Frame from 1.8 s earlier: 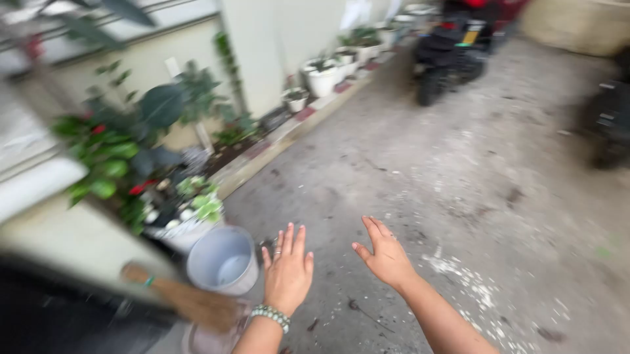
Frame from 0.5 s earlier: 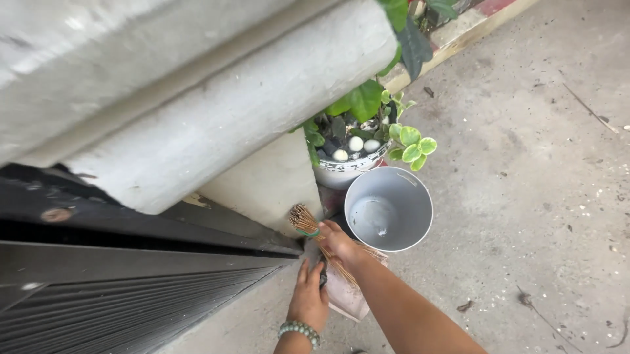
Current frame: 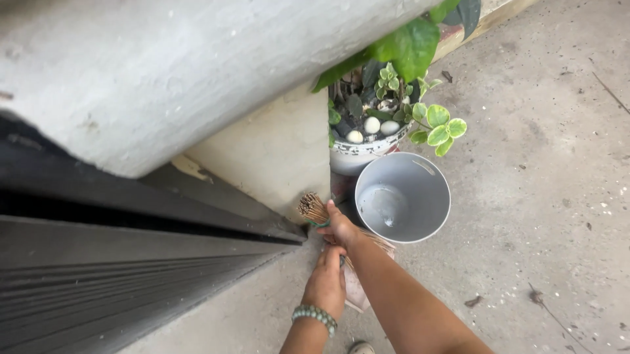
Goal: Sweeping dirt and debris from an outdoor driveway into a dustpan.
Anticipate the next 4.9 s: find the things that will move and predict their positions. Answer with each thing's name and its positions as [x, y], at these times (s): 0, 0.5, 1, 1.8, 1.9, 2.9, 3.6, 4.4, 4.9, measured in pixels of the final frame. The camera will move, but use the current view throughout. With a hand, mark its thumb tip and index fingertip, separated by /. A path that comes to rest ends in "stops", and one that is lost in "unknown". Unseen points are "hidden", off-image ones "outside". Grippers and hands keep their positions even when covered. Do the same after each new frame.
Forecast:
stick broom with green band: [340, 228] [366, 283] [398, 353] [518, 340] [523, 346] outside outside outside outside
pale pink long-handled dustpan: [356, 280] [341, 288] outside [482, 324] [481, 326] outside outside outside outside
left hand: [340, 270]/[341, 251] [328, 298]/[325, 281] [333, 313]/[330, 297] [509, 320]/[508, 305] [532, 343]/[523, 315] outside outside outside outside
right hand: [330, 202]/[321, 208] [366, 263]/[356, 269] [404, 343]/[392, 343] [503, 336]/[490, 330] [511, 336]/[499, 330] outside outside outside outside

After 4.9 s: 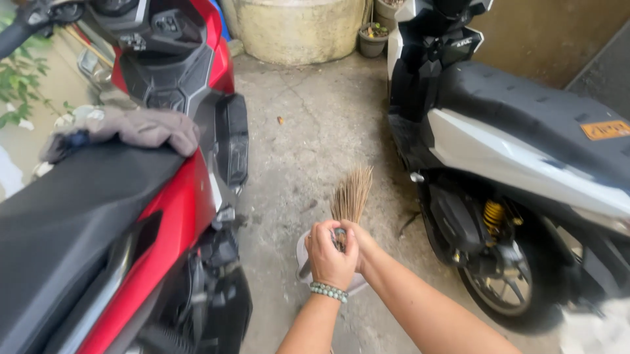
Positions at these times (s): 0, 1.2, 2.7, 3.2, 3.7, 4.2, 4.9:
stick broom with green band: [349, 205] [339, 79] [365, 25] [397, 28] [424, 82] [420, 131] [425, 116]
pale pink long-handled dustpan: [330, 264] [319, 89] [345, 14] [380, 8] [424, 41] [433, 57] [435, 65]
yellow leaf: hidden hidden [395, 19] [395, 19] [395, 19] [395, 19] [443, 85]
left hand: [352, 233]/[337, 225] [306, 72]/[308, 61] [338, 14]/[337, 8] [370, 9]/[373, 3] [414, 40]/[418, 35] [423, 56]/[429, 51] [427, 63]/[432, 59]
right hand: [337, 220]/[331, 228] [336, 80]/[334, 86] [361, 28]/[357, 31] [393, 27]/[388, 32] [420, 79]/[417, 84] [419, 126]/[416, 129] [416, 107]/[418, 122]

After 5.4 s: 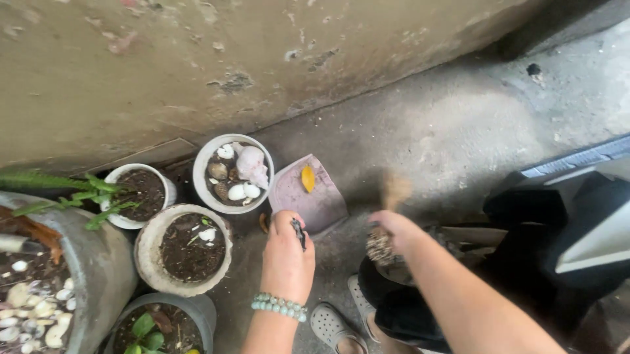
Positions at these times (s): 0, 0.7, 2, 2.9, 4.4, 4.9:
stick broom with green band: [390, 211] [425, 182] [376, 187] [363, 180] [321, 247] [268, 254]
pale pink long-handled dustpan: [306, 197] [307, 171] [320, 165] [306, 173] [242, 251] outside
yellow leaf: [307, 178] [306, 157] [292, 162] [293, 171] [238, 247] outside
left hand: [306, 233]/[296, 221] [307, 208]/[298, 195] [306, 202]/[295, 187] [307, 207]/[293, 193] [239, 290]/[204, 272] outside
right hand: [370, 219]/[372, 223] [404, 198]/[406, 201] [389, 223]/[393, 190] [397, 216]/[382, 177] [340, 279]/[334, 241] [286, 280]/[292, 272]

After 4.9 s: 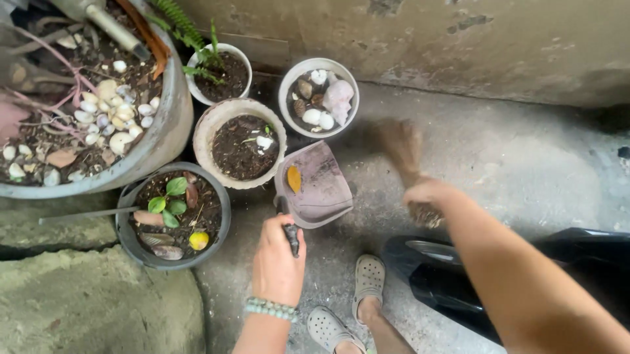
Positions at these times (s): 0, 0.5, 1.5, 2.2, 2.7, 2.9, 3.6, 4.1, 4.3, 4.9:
stick broom with green band: [411, 169] [358, 165] [244, 119] [284, 140] [282, 136] [274, 139] [244, 99] [185, 166] [217, 143] [173, 199]
pale pink long-handled dustpan: [313, 186] [213, 203] [140, 130] [128, 145] [122, 150] [113, 164] [82, 172] [64, 179] [51, 196] [35, 230]
yellow leaf: [293, 178] [200, 196] [125, 130] [114, 142] [106, 145] [99, 163] [74, 161] [56, 185] [56, 205] [39, 240]
small orange-brown dried leaf: hidden hidden [123, 106] [109, 128] [98, 130] [93, 147] [52, 150] [31, 180] [23, 192] outside
left hand: [299, 231]/[286, 220] [211, 247]/[198, 239] [148, 164]/[137, 160] [147, 182]/[139, 168] [138, 190]/[124, 178] [127, 210]/[114, 198] [83, 218]/[68, 213] [74, 222]/[59, 217] [59, 247]/[44, 246] [54, 266]/[38, 264]
right hand: [405, 202]/[410, 201] [362, 192]/[369, 164] [248, 146]/[257, 131] [274, 164]/[284, 168] [284, 162]/[298, 135] [267, 156]/[274, 163] [245, 124]/[260, 113] [214, 187]/[208, 155] [235, 165]/[234, 131] [194, 218]/[195, 192]

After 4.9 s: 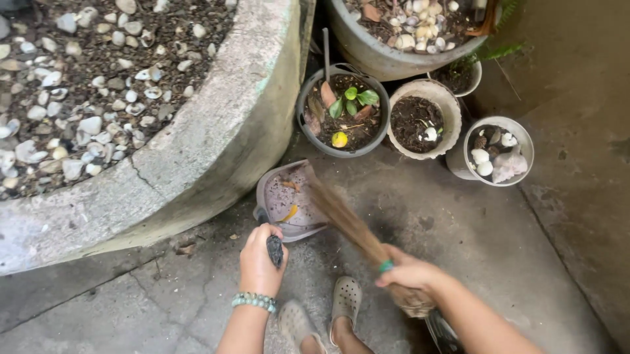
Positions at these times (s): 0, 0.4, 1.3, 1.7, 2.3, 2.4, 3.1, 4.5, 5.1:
stick broom with green band: [361, 238] [383, 195] [311, 166] [328, 202] [307, 213] [316, 214] [335, 224] [297, 276] [290, 254]
pale pink long-handled dustpan: [293, 202] [262, 202] [228, 206] [223, 210] [220, 221] [224, 222] [204, 242] [198, 253] [200, 249]
yellow leaf: [289, 213] [262, 214] [230, 216] [224, 222] [225, 228] [228, 231] [208, 255] [203, 268] [207, 260]
small orange-brown dried leaf: [289, 184] [257, 187] [221, 192] [216, 198] [209, 218] [210, 224] [194, 248] [190, 268] [193, 265]
left hand: [281, 245]/[276, 235] [258, 244]/[249, 236] [230, 246]/[222, 239] [233, 246]/[222, 238] [238, 250]/[225, 242] [240, 255]/[228, 247] [215, 281]/[202, 272] [211, 292]/[199, 285] [219, 283]/[212, 275]
right hand: [379, 282]/[378, 245] [368, 217]/[378, 216] [300, 187]/[306, 187] [348, 232]/[345, 193] [333, 244]/[326, 206] [340, 243]/[335, 204] [351, 255]/[347, 213] [313, 314]/[317, 282] [305, 290]/[309, 262]

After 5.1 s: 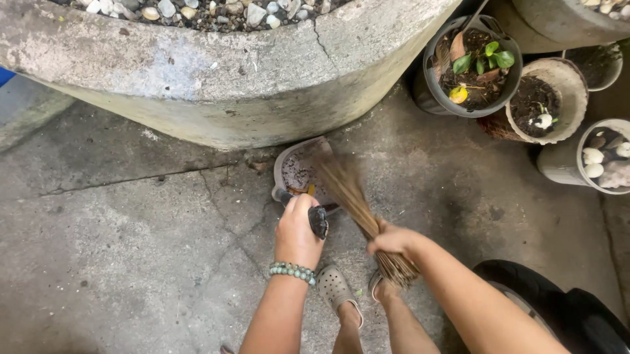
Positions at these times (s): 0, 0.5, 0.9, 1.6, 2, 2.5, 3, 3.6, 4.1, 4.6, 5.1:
stick broom with green band: [357, 212] [470, 229] [372, 248] [381, 280] [438, 291] [380, 298] [434, 287] [403, 273] [330, 279] [393, 233] [335, 253]
pale pink long-handled dustpan: [306, 176] [328, 210] [328, 217] [316, 259] [331, 256] [314, 265] [281, 255] [275, 247] [264, 240] [242, 232] [229, 234]
yellow leaf: [311, 190] [326, 223] [327, 231] [312, 274] [327, 271] [310, 279] [277, 271] [273, 261] [265, 254] [239, 246] [226, 249]
small orange-brown dried leaf: [296, 191] [314, 218] [313, 228] [302, 266] [317, 263] [301, 272] [265, 266] [261, 257] [244, 249] [227, 241] [212, 248]
left hand: [317, 216]/[315, 206] [318, 252]/[313, 241] [312, 254]/[308, 245] [280, 292]/[276, 283] [295, 294]/[292, 286] [287, 299]/[284, 290] [247, 286]/[242, 277] [248, 280]/[243, 273] [261, 270]/[253, 257] [230, 259]/[224, 246] [202, 261]/[195, 252]
right hand: [370, 251]/[372, 226] [455, 249]/[464, 249] [386, 287]/[387, 263] [375, 315]/[381, 296] [430, 332]/[441, 301] [376, 338]/[384, 310] [413, 302]/[415, 308] [400, 315]/[410, 285] [337, 328]/[346, 287] [379, 259]/[393, 248] [343, 304]/[348, 267]

